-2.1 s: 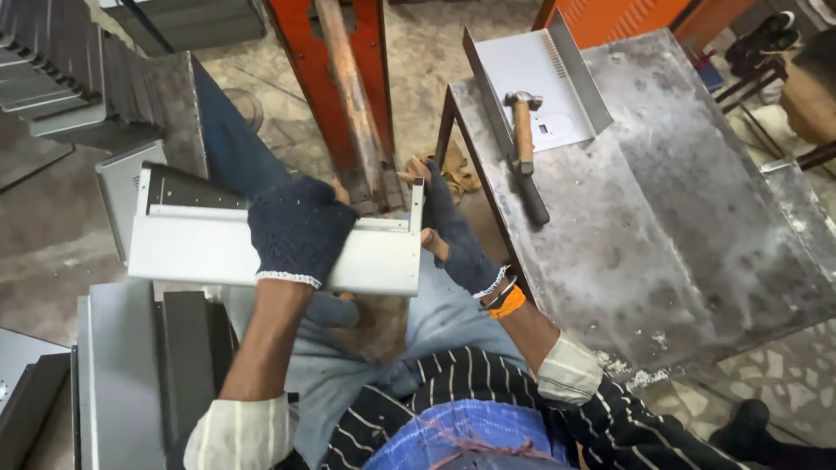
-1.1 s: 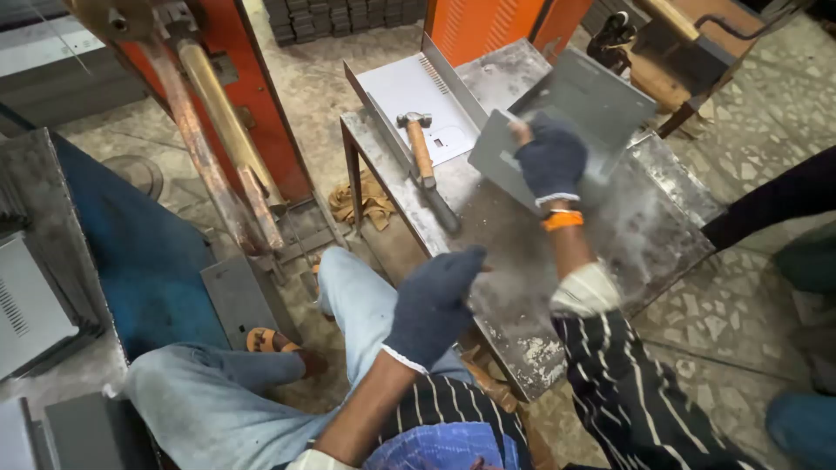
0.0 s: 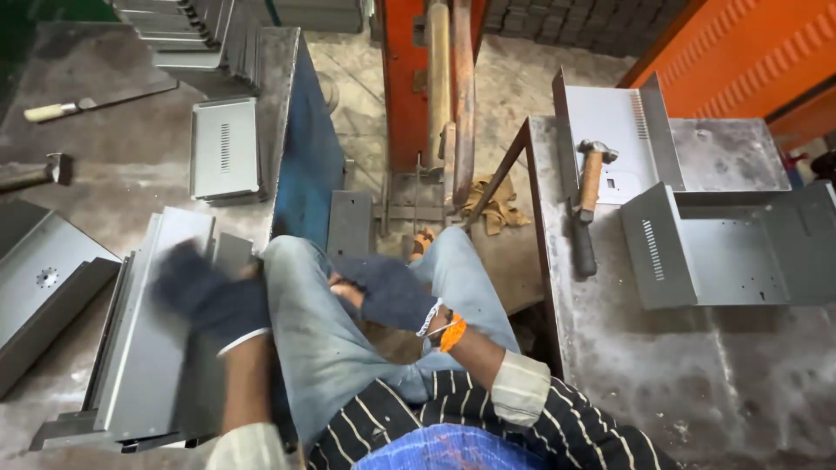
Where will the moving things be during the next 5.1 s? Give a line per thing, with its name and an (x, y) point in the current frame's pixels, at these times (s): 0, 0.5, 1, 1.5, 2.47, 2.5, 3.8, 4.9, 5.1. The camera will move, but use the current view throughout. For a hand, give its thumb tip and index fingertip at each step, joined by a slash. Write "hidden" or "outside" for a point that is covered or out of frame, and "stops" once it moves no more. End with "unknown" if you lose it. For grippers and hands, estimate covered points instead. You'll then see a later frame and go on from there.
grey sheet-metal enclosure body: (157, 326) (132, 275) (142, 154) (560, 85) (509, 166) (510, 166) (512, 169) (511, 166) (513, 162)
small grey vented end panel: (225, 148) (225, 148) (225, 148) (225, 148) (225, 148) (225, 148) (208, 131) (331, 220) (355, 233)
left hand: (249, 263)/(202, 244) (211, 264)/(164, 236) (242, 215)/(177, 162) (446, 177)/(458, 160) (360, 182)/(362, 189) (351, 181)/(340, 173) (115, 89)/(25, 76) (307, 182)/(331, 194) (352, 217)/(375, 231)
right hand: (338, 291)/(335, 277) (262, 287)/(218, 242) (264, 219)/(288, 127) (496, 205)/(538, 166) (473, 254)/(470, 239) (474, 254)/(472, 239) (473, 263)/(476, 244) (478, 248)/(477, 234) (484, 250)/(478, 237)

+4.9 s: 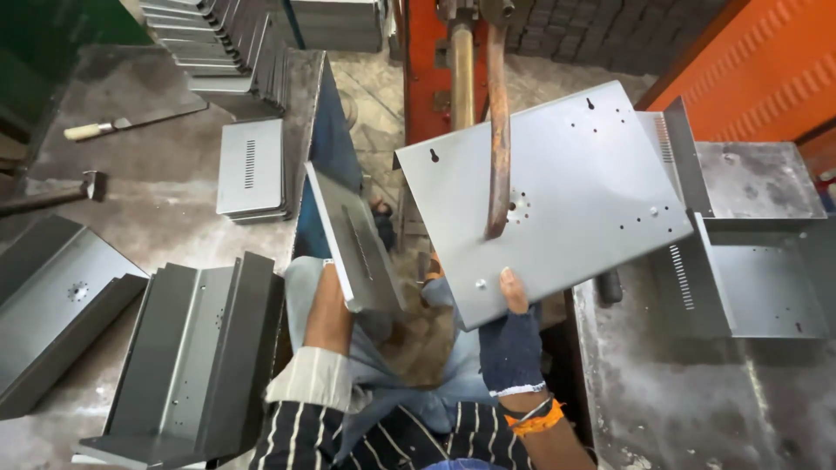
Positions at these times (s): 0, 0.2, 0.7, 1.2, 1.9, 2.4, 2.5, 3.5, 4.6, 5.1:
grey sheet-metal enclosure body: (543, 198) (545, 194) (543, 199) (535, 194) (553, 143) (555, 136) (558, 135) (512, 181) (543, 147) (539, 144)
small grey vented end panel: (357, 242) (379, 254) (420, 250) (418, 245) (439, 185) (442, 174) (442, 176) (476, 281) (524, 259) (525, 257)
left hand: (334, 201)/(356, 213) (375, 237)/(398, 251) (390, 216)/(425, 212) (396, 213)/(430, 203) (484, 268)/(427, 186) (482, 256)/(430, 176) (479, 256)/(430, 177) (397, 234)/(402, 191) (443, 228)/(453, 213) (443, 237)/(450, 219)
right hand: (507, 280)/(505, 264) (511, 282)/(505, 267) (510, 278)/(504, 265) (505, 272)/(500, 257) (525, 214)/(518, 201) (526, 206)/(513, 201) (526, 204)/(512, 203) (566, 236)/(553, 214) (611, 208)/(591, 203) (607, 205)/(588, 194)

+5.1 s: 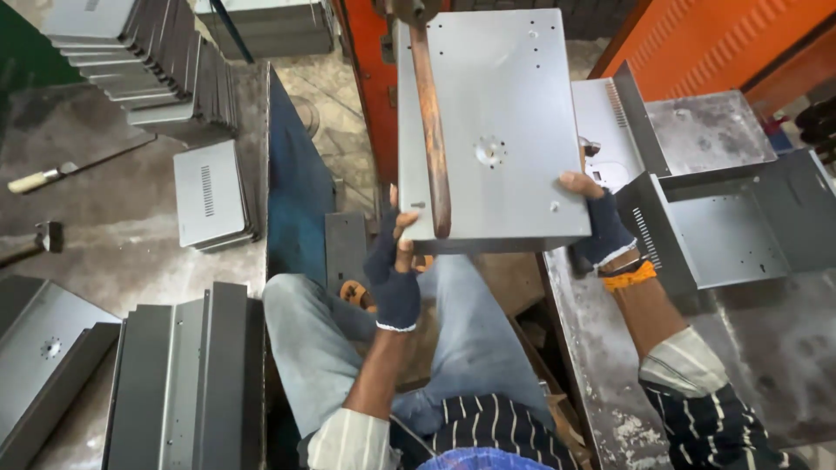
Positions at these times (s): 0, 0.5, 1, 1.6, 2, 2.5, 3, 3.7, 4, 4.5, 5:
grey sheet-metal enclosure body: (491, 131) (502, 128) (472, 127) (424, 146) (415, 124) (442, 131) (460, 225) (543, 189) (550, 187) stops
small grey vented end panel: (494, 245) (520, 238) (481, 243) (424, 259) (403, 242) (422, 244) (412, 252) (435, 243) stops
left hand: (408, 238)/(414, 218) (450, 246)/(429, 203) (401, 249)/(388, 212) (339, 259)/(356, 270) (313, 242)/(328, 246) (341, 227)/(346, 215) (408, 213)/(364, 195) (444, 245)/(420, 190) (446, 249)/(424, 192) (447, 249)/(423, 198) (446, 253)/(422, 203)
right hand: (568, 180)/(549, 172) (586, 158)/(559, 153) (560, 172)/(558, 146) (519, 182)/(497, 177) (486, 180)/(468, 172) (519, 185)/(501, 179) (505, 191)/(530, 169) (474, 170)/(504, 192) (476, 174)/(508, 194) (480, 178)/(511, 190) (477, 184)/(503, 197)

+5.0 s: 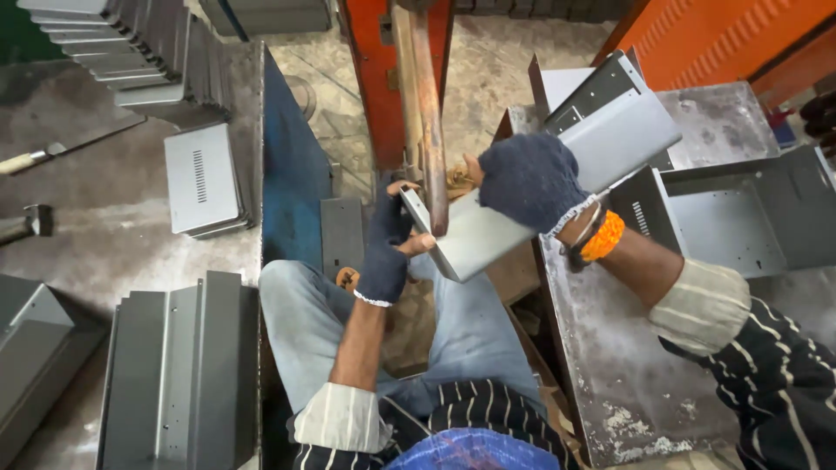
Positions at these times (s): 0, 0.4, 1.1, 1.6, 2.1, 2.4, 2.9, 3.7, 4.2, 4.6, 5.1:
grey sheet-metal enclosure body: (546, 176) (529, 164) (522, 154) (504, 260) (435, 313) (347, 290) (314, 195) (311, 183) (314, 192) (313, 192) (324, 177)
small grey vented end panel: (428, 235) (409, 219) (411, 220) (387, 295) (432, 303) (458, 305) (449, 236) (448, 231) (448, 232) (449, 230) (458, 198)
left hand: (436, 242)/(412, 189) (426, 219)/(400, 169) (359, 188)/(404, 167) (319, 233)/(369, 213) (331, 254)/(339, 259) (401, 225)/(382, 248) (407, 182)/(393, 185) (412, 189)/(400, 188) (408, 190)/(397, 188) (406, 185)/(396, 183) (419, 161)/(404, 161)
right hand: (469, 171)/(495, 185) (458, 147)/(485, 167) (459, 149)/(486, 163) (456, 208)/(483, 227) (540, 233)/(522, 249) (518, 253)/(509, 217) (440, 242)/(456, 168) (441, 240)/(468, 169) (442, 240)/(466, 172) (444, 235)/(463, 171) (465, 186)/(461, 151)

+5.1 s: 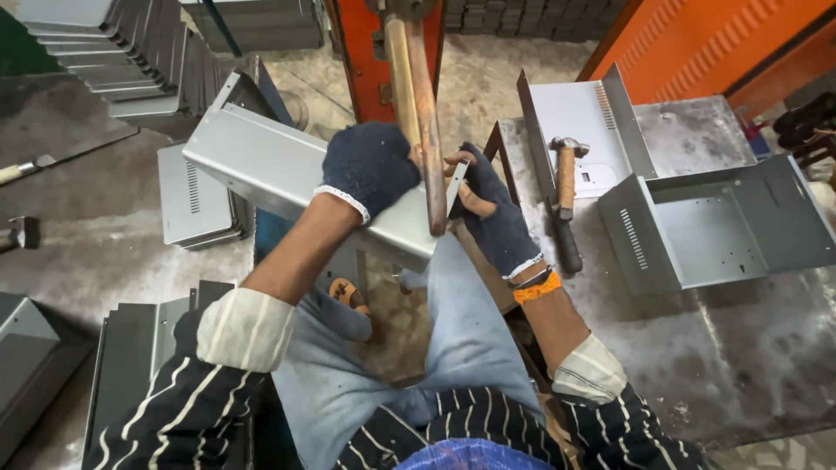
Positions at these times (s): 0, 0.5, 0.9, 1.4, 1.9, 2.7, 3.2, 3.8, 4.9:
grey sheet-metal enclosure body: (324, 176) (325, 185) (320, 226) (416, 341) (762, 203) (726, 198) stops
small grey vented end panel: (452, 196) (449, 215) (446, 248) (559, 318) (713, 115) stops
grey sheet-metal enclosure body: (157, 352) (157, 352) (157, 352) (157, 352) (157, 352) (157, 352) (152, 404) (76, 362) (487, 189)
left hand: (413, 164)/(398, 165) (414, 178)/(399, 180) (412, 221)/(395, 219) (543, 300)/(508, 325) (694, 385)/(721, 362) (395, 286)/(399, 256) (219, 355)/(179, 344) (187, 298)/(152, 291) (411, 268)/(426, 256)
right hand: (458, 187)/(453, 154) (455, 206)/(456, 172) (447, 264)/(470, 197) (570, 240)/(545, 261) outside (431, 298)/(423, 284) (329, 324)/(324, 310) (280, 330)/(280, 243) (464, 277)/(457, 255)

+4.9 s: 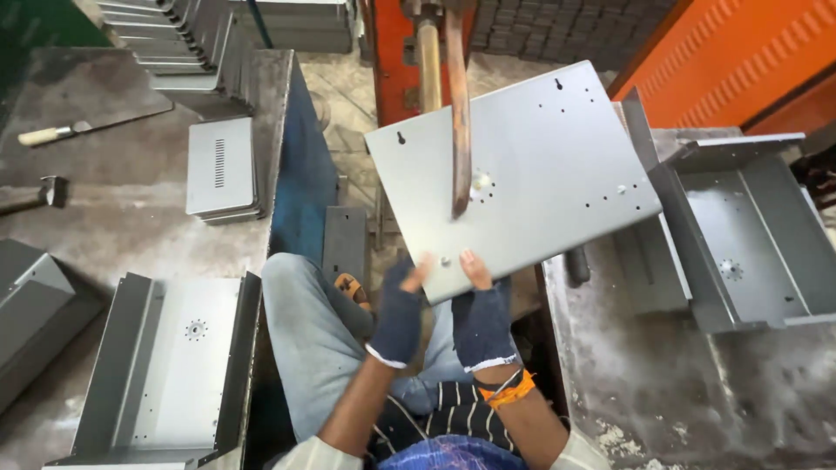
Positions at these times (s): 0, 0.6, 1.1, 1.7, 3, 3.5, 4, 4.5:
grey sheet-metal enclosure body: (512, 176) (506, 177) (497, 169) (500, 162) (508, 149) (521, 110) (521, 106) (514, 120)
small grey vented end panel: (219, 164) (219, 164) (208, 174) (240, 177) (401, 191) (414, 144) (417, 147) (405, 167)
left hand: (425, 258)/(440, 250) (212, 198)/(188, 242) (171, 214)/(192, 202) (248, 200)/(275, 194) (433, 273)/(385, 198) (455, 239)/(401, 154) (451, 237)/(404, 156) (451, 246)/(401, 171)
right hand: (473, 277)/(469, 255) (467, 288)/(471, 264) (454, 286)/(462, 261) (453, 282)/(462, 254) (479, 240)/(477, 224) (494, 198)/(484, 184) (487, 191)/(479, 182) (494, 203)/(488, 195)

